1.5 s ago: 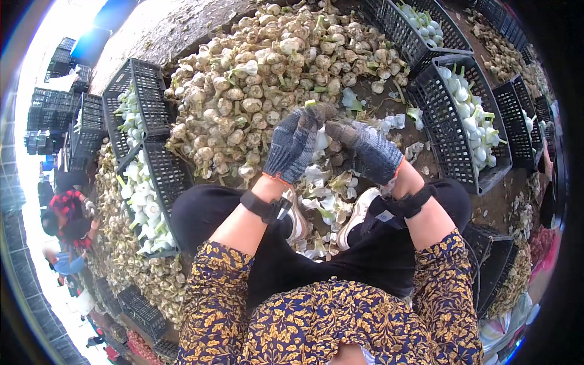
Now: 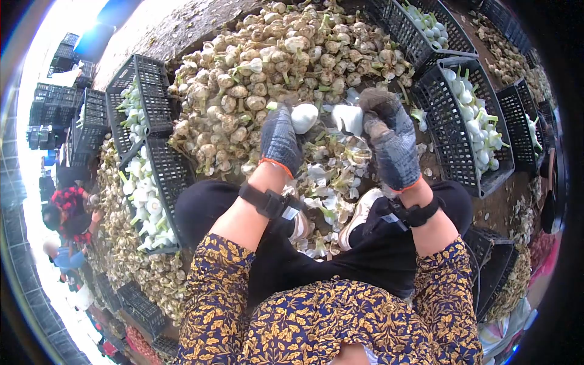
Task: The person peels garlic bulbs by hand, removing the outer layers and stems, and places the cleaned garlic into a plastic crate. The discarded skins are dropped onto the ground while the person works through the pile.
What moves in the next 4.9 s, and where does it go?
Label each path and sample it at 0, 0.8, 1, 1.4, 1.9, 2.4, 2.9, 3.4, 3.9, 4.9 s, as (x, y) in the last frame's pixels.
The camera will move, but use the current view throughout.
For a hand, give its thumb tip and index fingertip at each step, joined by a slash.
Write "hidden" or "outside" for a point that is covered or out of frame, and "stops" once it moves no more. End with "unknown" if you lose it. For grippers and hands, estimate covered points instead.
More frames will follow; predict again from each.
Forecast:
garlic bulb with short stem: (303, 118) (378, 102) (430, 16) hidden hidden hidden hidden hidden hidden hidden
garlic bulb with short stem: hidden hidden hidden (301, 55) (299, 96) (322, 112) (326, 119) (326, 119) (330, 120) (312, 125)
left hand: (282, 101)/(295, 101) (334, 123)/(330, 109) (338, 135)/(341, 127) (316, 125)/(329, 128) (283, 105)/(274, 92) (309, 116)/(309, 95) (309, 112)/(312, 101) (328, 112)/(317, 99) (319, 110)/(330, 111) (311, 120)/(308, 100)
right hand: (368, 119)/(363, 99) (397, 78)/(378, 85) (429, 26)/(411, 28) (299, 56)/(309, 51) (314, 90)/(311, 86) (332, 112)/(328, 113) (338, 124)/(337, 116) (349, 116)/(349, 111) (352, 117)/(343, 118) (326, 124)/(326, 127)

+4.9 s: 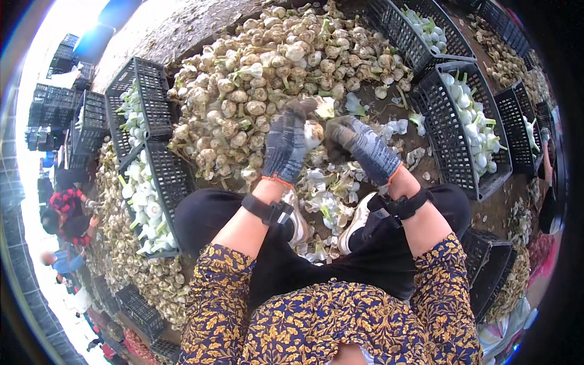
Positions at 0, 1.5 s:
garlic bulb with short stem: (313, 131) (288, 123)
left hand: (312, 126)/(309, 106) (267, 104)/(284, 107)
right hand: (327, 131)/(327, 133) (347, 146)/(342, 132)

